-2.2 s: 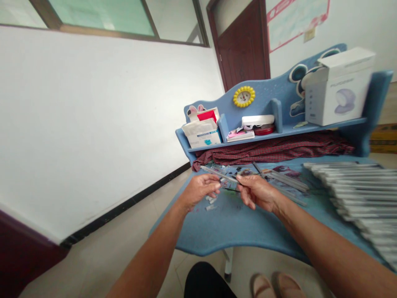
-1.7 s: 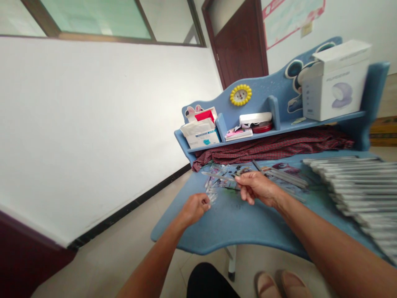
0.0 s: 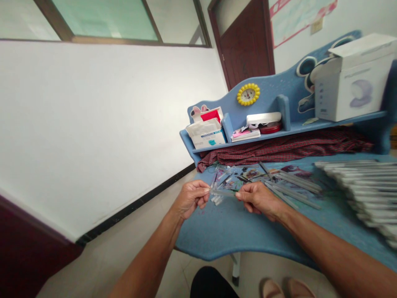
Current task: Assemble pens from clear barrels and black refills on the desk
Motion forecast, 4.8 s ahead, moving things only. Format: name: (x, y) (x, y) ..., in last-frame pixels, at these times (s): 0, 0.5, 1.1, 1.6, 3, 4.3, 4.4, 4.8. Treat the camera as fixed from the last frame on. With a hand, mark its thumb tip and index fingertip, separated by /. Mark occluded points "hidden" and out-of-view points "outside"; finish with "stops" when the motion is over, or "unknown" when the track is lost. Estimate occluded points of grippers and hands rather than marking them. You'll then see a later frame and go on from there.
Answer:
clear pen with black refill: (225, 193) (224, 195) (225, 194) (292, 207) outside hidden hidden hidden
clear pen barrel: hidden hidden hidden hidden hidden (268, 185) (262, 179) (239, 171)
clear pen cap: (212, 191) (212, 194) (218, 195) (277, 209) hidden hidden hidden hidden
left hand: (210, 191)/(210, 191) (211, 193)/(208, 194) (216, 194)/(217, 194) (228, 206)/(228, 204) (226, 213)/(226, 209) (232, 183)/(232, 186) (236, 175)/(236, 179) (238, 173)/(239, 177)
right hand: (235, 195)/(243, 203) (233, 199)/(241, 207) (236, 199)/(234, 196) (321, 208)/(316, 209) outside (279, 193)/(285, 196) (273, 186)/(279, 190) (249, 179)/(252, 184)

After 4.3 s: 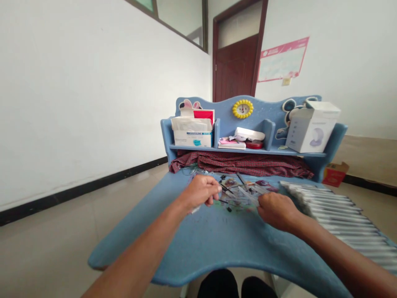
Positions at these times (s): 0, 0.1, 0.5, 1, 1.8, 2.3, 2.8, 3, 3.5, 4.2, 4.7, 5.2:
clear pen barrel: (249, 197) (245, 191) (224, 180) (210, 175) (207, 178) (197, 175) (200, 177) (200, 178) (205, 181) (207, 178) (213, 181) (215, 182)
black pen refill: hidden hidden hidden hidden (223, 202) (224, 190) (222, 189) (221, 190) (220, 187) hidden hidden hidden
small black pen tip: (229, 209) (229, 209) (229, 209) (229, 209) (229, 209) (229, 209) (229, 209) (229, 209) (229, 209) (227, 200) (225, 193) (225, 192)
left hand: (222, 191)/(221, 195) (225, 183)/(223, 188) (225, 182)/(224, 186) (213, 173)/(211, 177) (210, 173)/(208, 177) (197, 171)/(196, 174) (202, 173)/(201, 177) (202, 174)/(201, 178) (214, 180)/(213, 182) (211, 176)/(212, 178) (214, 178)/(214, 180) (216, 179)/(216, 181)
right hand: (261, 206)/(263, 209) (256, 199)/(259, 203) (234, 189)/(235, 195) (239, 185)/(237, 187) (235, 205)/(236, 209) (234, 202)/(237, 205) (233, 203)/(237, 206) (234, 203)/(237, 207) (227, 195)/(229, 193) (229, 212)/(233, 215) (228, 194)/(231, 196) (228, 193)/(232, 197)

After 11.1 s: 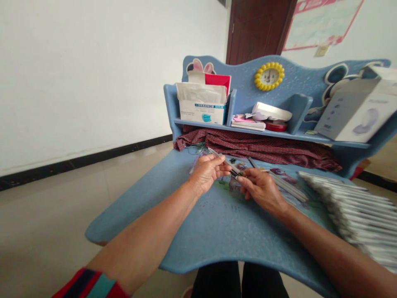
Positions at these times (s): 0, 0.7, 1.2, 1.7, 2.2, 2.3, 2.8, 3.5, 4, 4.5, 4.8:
clear pen barrel: (224, 161) (225, 162) (225, 162) (225, 160) (221, 159) (220, 159) (215, 160) (212, 153) (211, 153) (214, 155) (215, 155)
left hand: (226, 158)/(224, 160) (227, 159)/(224, 162) (227, 159)/(225, 161) (226, 158)/(225, 160) (223, 158)/(222, 160) (223, 158)/(222, 160) (215, 156)/(217, 157) (209, 151)/(210, 152) (211, 151)/(214, 152) (214, 152)/(217, 155) (216, 153)/(219, 156)
right hand: (239, 177)/(240, 182) (241, 177)/(243, 187) (240, 177)/(243, 187) (243, 171)/(242, 182) (242, 172)/(241, 183) (241, 173)/(240, 182) (236, 188)/(237, 191) (240, 185)/(242, 189) (263, 176)/(267, 178) (263, 175)/(266, 177) (262, 173)/(264, 177)

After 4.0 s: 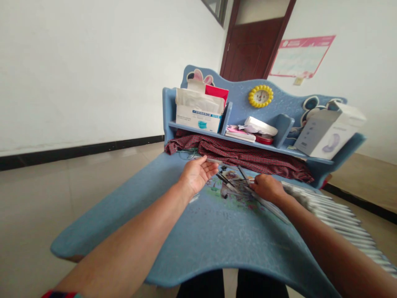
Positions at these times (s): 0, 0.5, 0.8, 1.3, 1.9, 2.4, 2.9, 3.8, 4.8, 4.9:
clear pen barrel: (207, 160) (209, 162) (211, 162) (218, 168) (222, 171) stops
left hand: (207, 158)/(210, 159) (210, 160)/(213, 162) (211, 161)/(215, 164) (218, 165)/(222, 169) (224, 168)/(224, 172) (226, 168)/(225, 172) stops
right hand: (252, 185)/(255, 187) (252, 184)/(255, 186) (252, 182)/(254, 186) (235, 187)/(237, 190) (234, 189)/(237, 193) (237, 184)/(237, 194) (235, 186)/(235, 196) (234, 185)/(236, 190) (234, 186)/(237, 193) (236, 185)/(236, 194)

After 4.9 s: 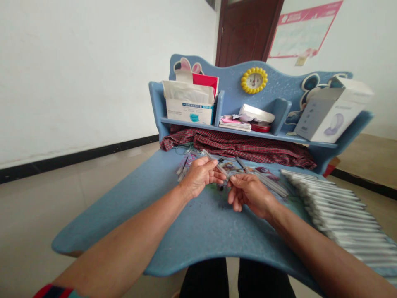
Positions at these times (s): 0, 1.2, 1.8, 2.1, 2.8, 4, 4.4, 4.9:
clear pen barrel: (216, 165) (218, 164) (222, 165) (221, 166) (211, 177) (219, 173) (220, 173) (219, 169)
clear pen cap: hidden hidden hidden hidden (194, 162) (205, 164) (208, 165) (208, 162)
left hand: (220, 161)/(218, 166) (220, 164)/(221, 165) (183, 173)/(181, 174) (186, 173)/(185, 173) (198, 158)/(195, 158) (205, 162)/(201, 162) (207, 163)/(203, 162) (210, 161)/(207, 160)
right hand: (229, 177)/(229, 186) (231, 177)/(230, 188) (233, 175)/(237, 187) (232, 176)/(237, 187) (223, 187)/(226, 195) (228, 180)/(231, 188) (231, 182)/(235, 194) (232, 178)/(231, 186)

